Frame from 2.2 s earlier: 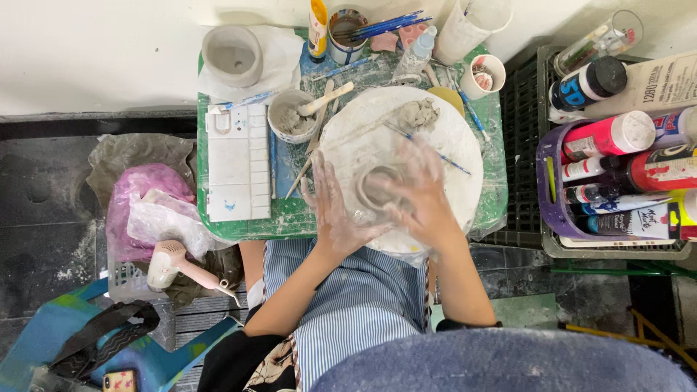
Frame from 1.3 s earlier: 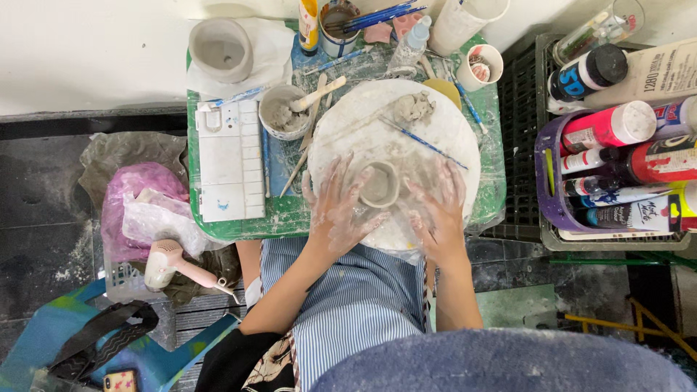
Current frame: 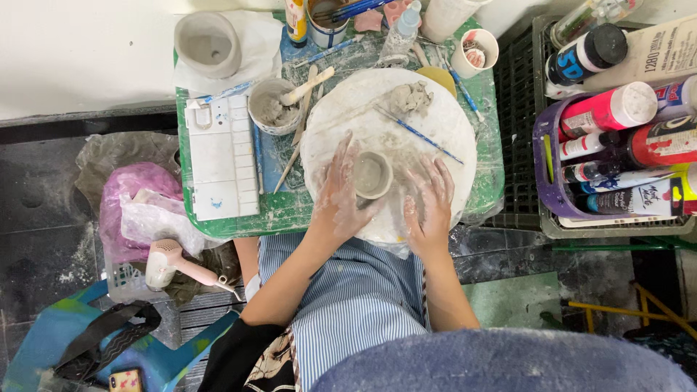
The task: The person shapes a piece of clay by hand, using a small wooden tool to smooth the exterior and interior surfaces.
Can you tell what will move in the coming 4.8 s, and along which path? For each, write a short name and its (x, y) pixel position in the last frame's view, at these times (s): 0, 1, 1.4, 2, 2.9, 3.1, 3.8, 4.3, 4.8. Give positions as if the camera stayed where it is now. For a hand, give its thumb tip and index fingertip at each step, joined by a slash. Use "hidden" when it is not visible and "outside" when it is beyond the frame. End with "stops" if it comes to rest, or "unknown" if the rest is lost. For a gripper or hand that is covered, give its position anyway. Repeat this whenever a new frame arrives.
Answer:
small gray clay cup: (369, 175) (364, 177) (364, 177) (364, 177) (360, 169) (360, 164) stops
small rolled piece of clay: hidden hidden hidden hidden (428, 163) (427, 188) (435, 189) (427, 193) hidden
left hand: (389, 203)/(354, 142) (353, 191)/(312, 140) (361, 194)/(323, 145) (353, 195)/(322, 147) (376, 193)/(350, 135) (378, 202)/(359, 148) (350, 205)/(329, 174) (339, 210)/(323, 173) (426, 231)/(418, 170)
right hand: (404, 198)/(406, 171) (400, 114)/(397, 81) (404, 107)/(397, 87) (399, 101)/(399, 85) (423, 155)/(418, 148) (422, 180)/(419, 169) (423, 188)/(430, 175) (431, 186)/(423, 177) (409, 218)/(423, 174)

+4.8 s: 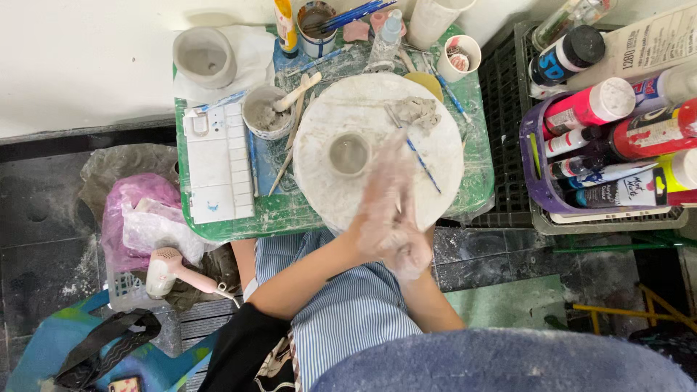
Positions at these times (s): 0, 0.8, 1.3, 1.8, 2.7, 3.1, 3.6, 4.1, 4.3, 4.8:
left hand: (417, 224)/(407, 164) (405, 265)/(423, 184) (384, 236)/(381, 175) (386, 233)/(385, 171) (325, 181)/(382, 156) (368, 229)/(368, 202) (362, 231)/(364, 210) (367, 227)/(363, 209) stops
right hand: (401, 213)/(414, 169) (488, 207)/(502, 156) (407, 232)/(438, 156) (416, 230)/(439, 175) (374, 223)/(385, 202) (381, 222)/(390, 204) stops

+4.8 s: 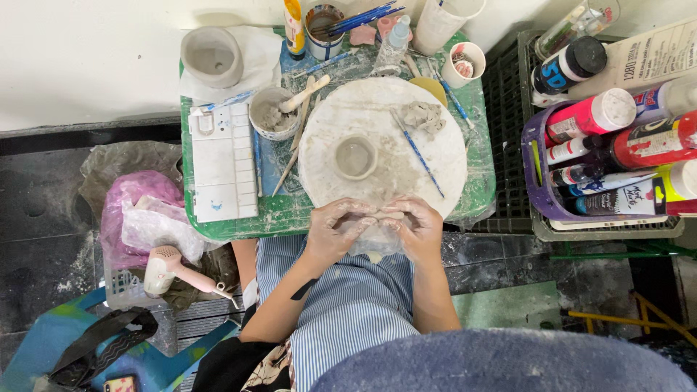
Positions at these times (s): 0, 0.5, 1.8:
small rolled piece of clay: (381, 216) (381, 216) (324, 194)
left hand: (370, 225)/(369, 208) (368, 223)/(371, 209) (331, 201)/(324, 180)
right hand: (382, 221)/(389, 205) (389, 220)/(393, 206) outside

